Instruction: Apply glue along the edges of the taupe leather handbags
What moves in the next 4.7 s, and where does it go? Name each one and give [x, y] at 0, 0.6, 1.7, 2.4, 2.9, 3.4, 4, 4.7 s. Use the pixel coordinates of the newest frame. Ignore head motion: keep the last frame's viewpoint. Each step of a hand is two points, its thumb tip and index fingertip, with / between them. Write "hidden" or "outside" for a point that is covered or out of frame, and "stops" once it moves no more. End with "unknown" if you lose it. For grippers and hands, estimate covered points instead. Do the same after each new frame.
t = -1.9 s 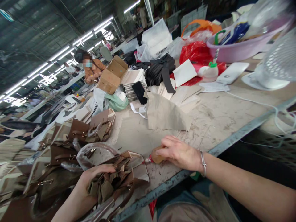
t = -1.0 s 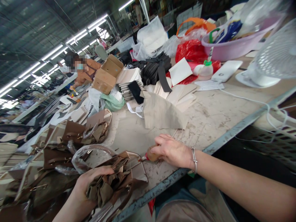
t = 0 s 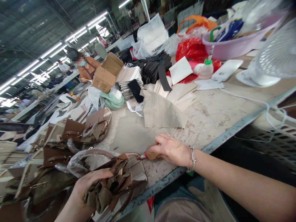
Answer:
taupe handbag with olive lining: [117, 183] [118, 181] [118, 184] [119, 195] [119, 200] [118, 197] [118, 199] [117, 207]
amber glue bottle with red nozzle: [152, 154] [154, 158] [156, 158] [159, 162] [161, 164] [160, 163] [161, 168] [160, 172]
left hand: [106, 185]/[110, 176] [107, 184]/[111, 174] [106, 189]/[112, 179] [111, 221]/[118, 198] [113, 213]/[118, 203] [115, 206]/[120, 198] [115, 219]/[122, 206] outside/[125, 216]
right hand: [158, 153]/[151, 153] [160, 158]/[153, 156] [162, 157]/[156, 157] [165, 160]/[157, 159] [169, 161]/[158, 161] [168, 161]/[159, 163] [170, 164]/[161, 166] [169, 170]/[160, 171]

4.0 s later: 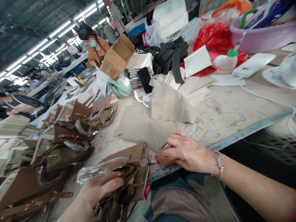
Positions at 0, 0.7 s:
taupe handbag with olive lining: [122, 179] [121, 186]
left hand: [118, 195]/[125, 185] [123, 212]/[128, 194]

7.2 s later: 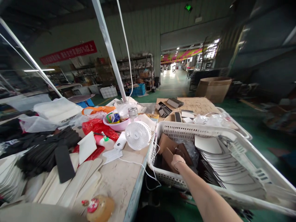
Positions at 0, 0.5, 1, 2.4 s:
taupe handbag with wrapped handles: [170, 153] [210, 150] hidden hidden
right hand: [170, 159]/[172, 157] [248, 162]/[236, 148] unknown

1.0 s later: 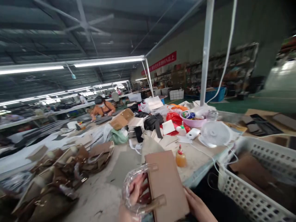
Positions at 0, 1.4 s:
taupe handbag with wrapped handles: [164, 186] [129, 193]
left hand: [138, 181]/[142, 175] [127, 181]/[130, 171]

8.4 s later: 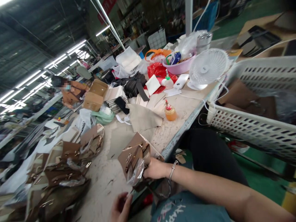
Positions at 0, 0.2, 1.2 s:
taupe handbag with wrapped handles: [136, 159] [135, 161] [135, 171]
left hand: [131, 194]/[124, 189] [134, 192]/[124, 176] [140, 193]/[145, 195]
right hand: [144, 177]/[137, 176] [144, 177]/[135, 176] [142, 190]/[135, 188]

